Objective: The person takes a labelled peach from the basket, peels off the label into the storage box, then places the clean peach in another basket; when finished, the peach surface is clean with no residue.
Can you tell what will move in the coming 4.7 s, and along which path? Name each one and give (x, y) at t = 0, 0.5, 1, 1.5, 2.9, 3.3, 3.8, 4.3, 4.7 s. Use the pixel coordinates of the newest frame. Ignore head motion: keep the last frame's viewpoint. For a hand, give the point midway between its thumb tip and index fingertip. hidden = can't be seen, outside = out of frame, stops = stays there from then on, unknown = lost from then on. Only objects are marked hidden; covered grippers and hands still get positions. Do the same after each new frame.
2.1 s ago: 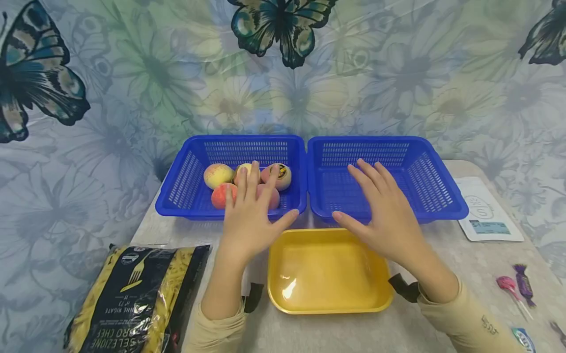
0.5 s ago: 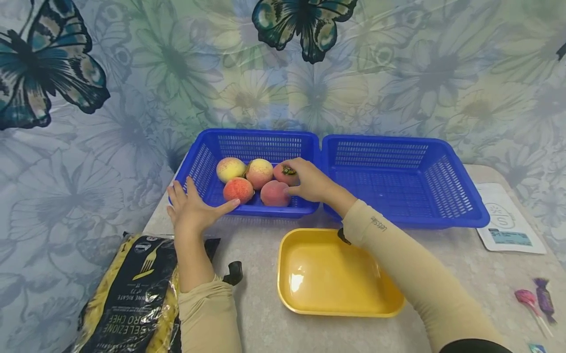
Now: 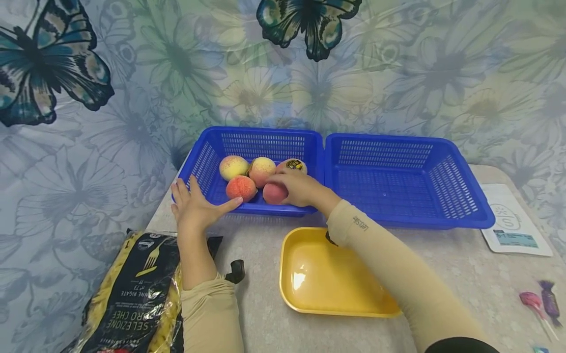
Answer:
pink and yellow peach: (275, 192) (277, 192) (284, 181) (297, 170) (332, 184) (332, 187) (330, 193) stops
round black and gold sticker label with white back: hidden hidden (271, 183) (285, 171) (324, 179) (327, 181) (335, 191) stops
right hand: (263, 191) (266, 190) (273, 179) (290, 169) (328, 180) (328, 186) (338, 187) (334, 189) (333, 190)

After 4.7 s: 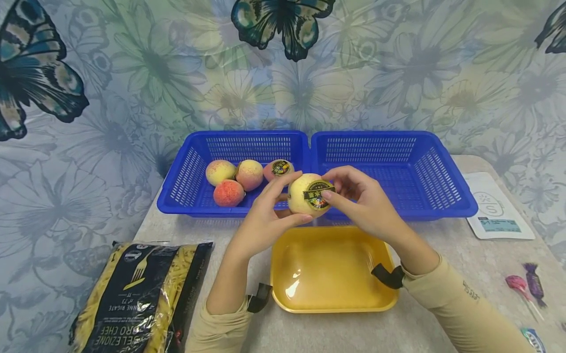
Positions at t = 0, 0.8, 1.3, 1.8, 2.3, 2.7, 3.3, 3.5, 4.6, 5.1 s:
pink and yellow peach: (310, 195) (310, 198) (308, 199) (308, 198) (302, 194) (296, 192) (298, 193) (298, 192) (306, 185) (321, 175)
round black and gold sticker label with white back: (319, 194) (322, 196) (325, 196) (340, 201) (361, 227) (352, 252) (339, 257) (340, 258) (342, 265) (342, 265)
left hand: (300, 196) (301, 197) (300, 197) (298, 195) (290, 193) (283, 190) (283, 190) (283, 190) (293, 185) (317, 174)
right hand: (316, 189) (318, 191) (323, 194) (341, 204) (358, 228) (347, 252) (333, 256) (333, 257) (383, 217) (434, 194)

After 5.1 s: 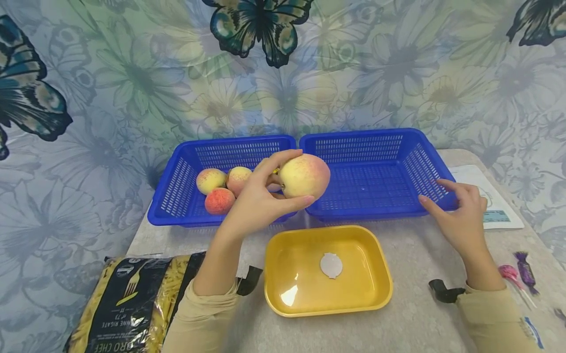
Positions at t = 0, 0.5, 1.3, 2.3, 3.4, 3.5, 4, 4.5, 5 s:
pink and yellow peach: (304, 177) (340, 169) (386, 164) (407, 175) (403, 183) (403, 182) (402, 182) (377, 188) (377, 188)
left hand: (300, 176) (341, 167) (386, 163) (405, 172) (396, 180) (397, 180) (396, 179) (400, 170) (419, 151)
right hand: (421, 190) (430, 190) (432, 191) unknown

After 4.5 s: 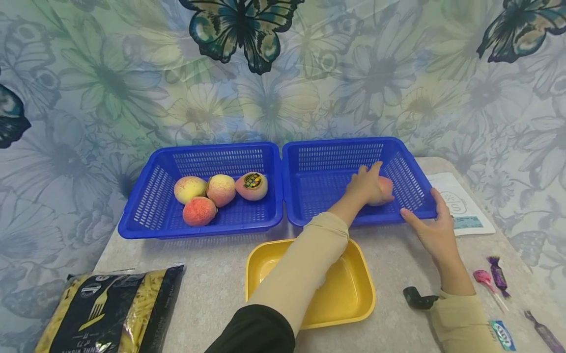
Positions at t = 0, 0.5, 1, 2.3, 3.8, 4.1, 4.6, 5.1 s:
pink and yellow peach: (252, 186) (252, 186) (252, 186) (252, 186) (248, 191) (247, 192) (244, 195) (237, 190)
round black and gold sticker label with white back: (253, 180) (253, 180) (253, 180) (253, 180) (246, 190) (244, 193) (240, 192) (234, 187)
left hand: (381, 178) (399, 160) (304, 156) (158, 210) unknown
right hand: (413, 198) (411, 198) (410, 198) (255, 179) (240, 187) (239, 192) (234, 192) (225, 188)

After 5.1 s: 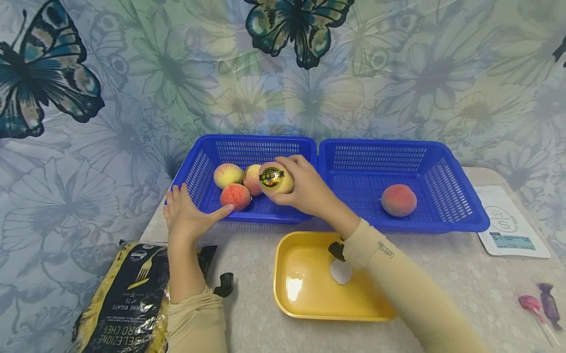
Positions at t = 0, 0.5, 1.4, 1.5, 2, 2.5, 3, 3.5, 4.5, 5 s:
pink and yellow peach: (276, 180) (302, 183) (339, 193) (340, 194) (339, 199) (342, 206) (343, 210) (338, 213) (377, 203) (398, 204)
round black and gold sticker label with white back: (272, 177) (298, 182) (338, 190) (339, 191) (338, 195) (341, 201) (343, 203) (332, 190) (335, 222) (356, 250)
right hand: (264, 178) (289, 182) (329, 191) (330, 192) (330, 196) (329, 201) (329, 205) (325, 209) (367, 199) (388, 201)

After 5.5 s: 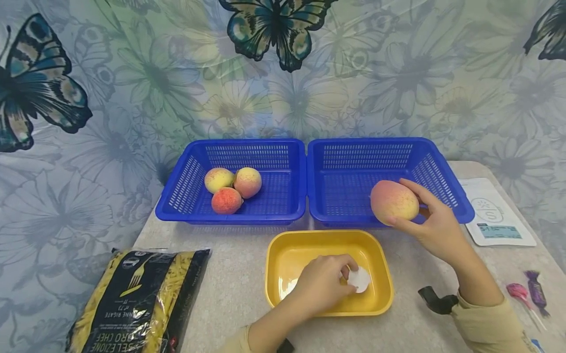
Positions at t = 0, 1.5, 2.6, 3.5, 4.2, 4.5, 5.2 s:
pink and yellow peach: (394, 203) (418, 195) (411, 168) (400, 174) stops
left hand: (349, 281) (320, 227) (312, 203) (312, 204) (311, 204) (309, 203) (214, 184)
right hand: (385, 199) (409, 193) (406, 163) (397, 167) (403, 157) (394, 147) (316, 149)

